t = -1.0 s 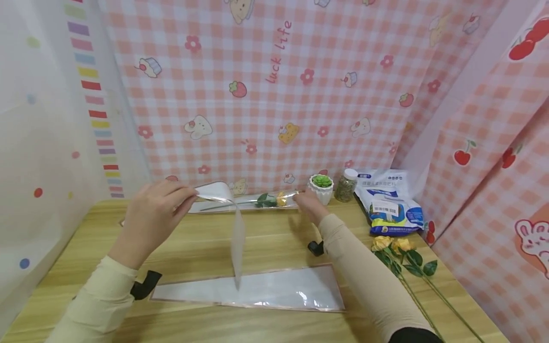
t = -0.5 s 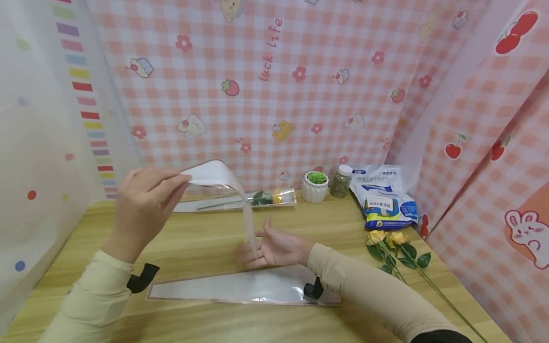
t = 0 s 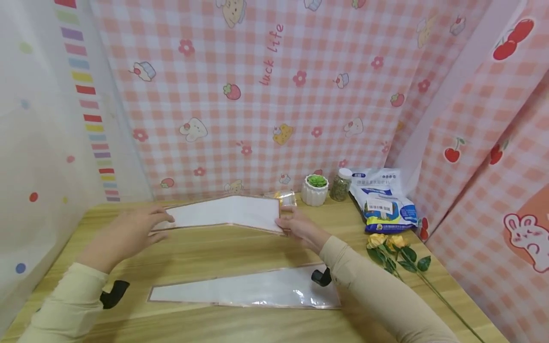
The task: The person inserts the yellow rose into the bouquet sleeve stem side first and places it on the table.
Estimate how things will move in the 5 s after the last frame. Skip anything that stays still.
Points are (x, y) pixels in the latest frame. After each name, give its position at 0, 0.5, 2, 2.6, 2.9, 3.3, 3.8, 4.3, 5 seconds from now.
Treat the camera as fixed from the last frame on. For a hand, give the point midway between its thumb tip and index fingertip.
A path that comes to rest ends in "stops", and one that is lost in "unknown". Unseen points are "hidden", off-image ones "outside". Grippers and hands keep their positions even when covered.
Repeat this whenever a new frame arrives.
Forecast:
clear and white bouquet sleeve: (227, 212) (230, 239) (208, 244) (208, 237) (212, 238) (207, 245) (206, 246) (209, 243) (209, 242)
left hand: (179, 226) (232, 228) (264, 224) (270, 226) (280, 232) (277, 228) stops
right hand: (275, 212) (282, 215) (283, 217) (279, 222) (279, 222) (281, 223) (284, 228) (295, 223) (358, 216)

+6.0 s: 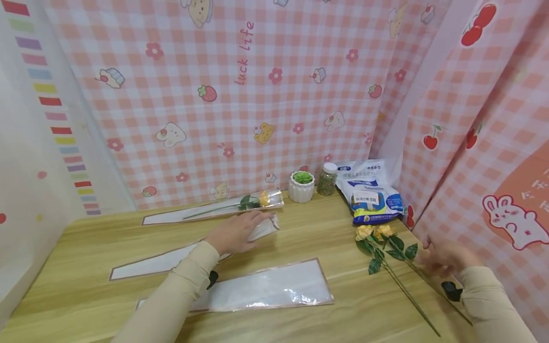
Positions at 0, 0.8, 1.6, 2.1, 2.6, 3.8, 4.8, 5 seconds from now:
yellow rose with leafy stem: (405, 257) (413, 252) (401, 217) (381, 196) (368, 187) (332, 187) (313, 198) (312, 198)
right hand: (410, 252) (408, 254) (389, 208) (373, 190) (361, 176) (328, 178) (309, 189) (308, 191)

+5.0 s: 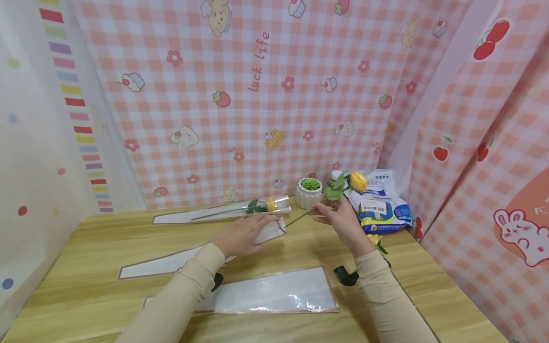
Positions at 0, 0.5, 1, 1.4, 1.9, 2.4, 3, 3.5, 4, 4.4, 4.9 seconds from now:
yellow rose with leafy stem: (322, 204) (316, 207) (308, 210) (304, 213) (299, 218) (295, 221) (291, 219) (290, 218) (288, 215) (285, 219) (282, 223)
left hand: (272, 231) (272, 230) (274, 231) (274, 230) (275, 229) (274, 226) (272, 219) (270, 216) (267, 215) (267, 217) (267, 223)
right hand: (316, 197) (315, 198) (309, 203) (304, 206) (299, 211) (295, 215) (293, 220) (291, 221) (306, 230) (318, 208) (316, 204)

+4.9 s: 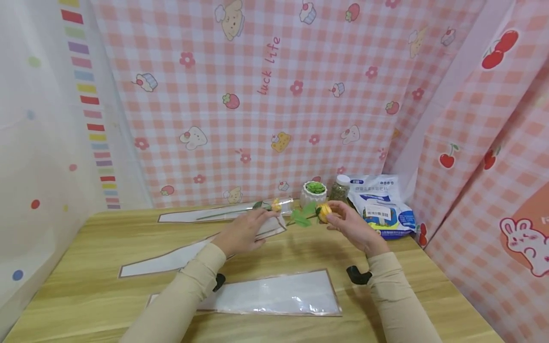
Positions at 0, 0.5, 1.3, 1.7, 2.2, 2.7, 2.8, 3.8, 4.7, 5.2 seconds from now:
yellow rose with leafy stem: (287, 225) (281, 227) (273, 228) (270, 231) (268, 233) stops
right hand: (321, 207) (314, 207) (306, 211) (302, 214) (299, 216) (298, 218) (298, 219) (297, 223) (292, 226) (286, 223)

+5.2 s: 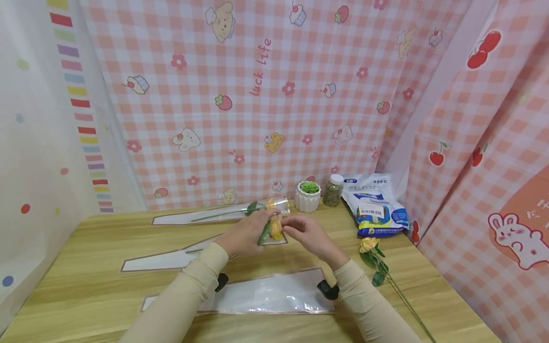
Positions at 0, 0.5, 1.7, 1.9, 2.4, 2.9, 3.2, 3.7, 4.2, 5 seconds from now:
clear and white bouquet sleeve: (204, 247) (208, 245) (231, 234) (232, 232) (229, 234) stops
clear and white bouquet sleeve: (250, 294) (250, 294) (250, 294) (250, 294) (250, 294) (250, 294) (250, 294) (249, 296) (247, 291) (244, 282)
yellow rose with leafy stem: (260, 236) (261, 238) (250, 232) (249, 232) (245, 233) stops
left hand: (272, 226) (275, 228) (226, 232) (217, 232) (207, 235) (206, 236) (201, 257) (193, 289) stops
right hand: (280, 223) (276, 227) (291, 217) (290, 215) (287, 220) (295, 218) (302, 228) (314, 276) (314, 279) (309, 241)

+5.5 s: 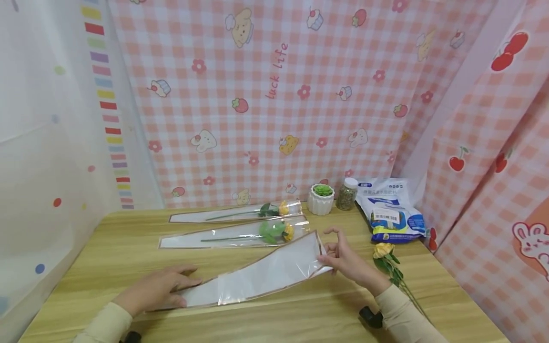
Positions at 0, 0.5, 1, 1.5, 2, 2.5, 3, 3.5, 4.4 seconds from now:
clear and white bouquet sleeve: (254, 279) (254, 283) (252, 275) (251, 272) (240, 272) (216, 275) (208, 270) (195, 273) (193, 271)
left hand: (199, 288) (197, 288) (194, 288) (193, 289) (197, 268) (269, 261) (278, 263) (269, 261) (269, 258)
right hand: (316, 243) (311, 257) (312, 248) (305, 248) (292, 245) (277, 246) (276, 249) (279, 256) (305, 241)

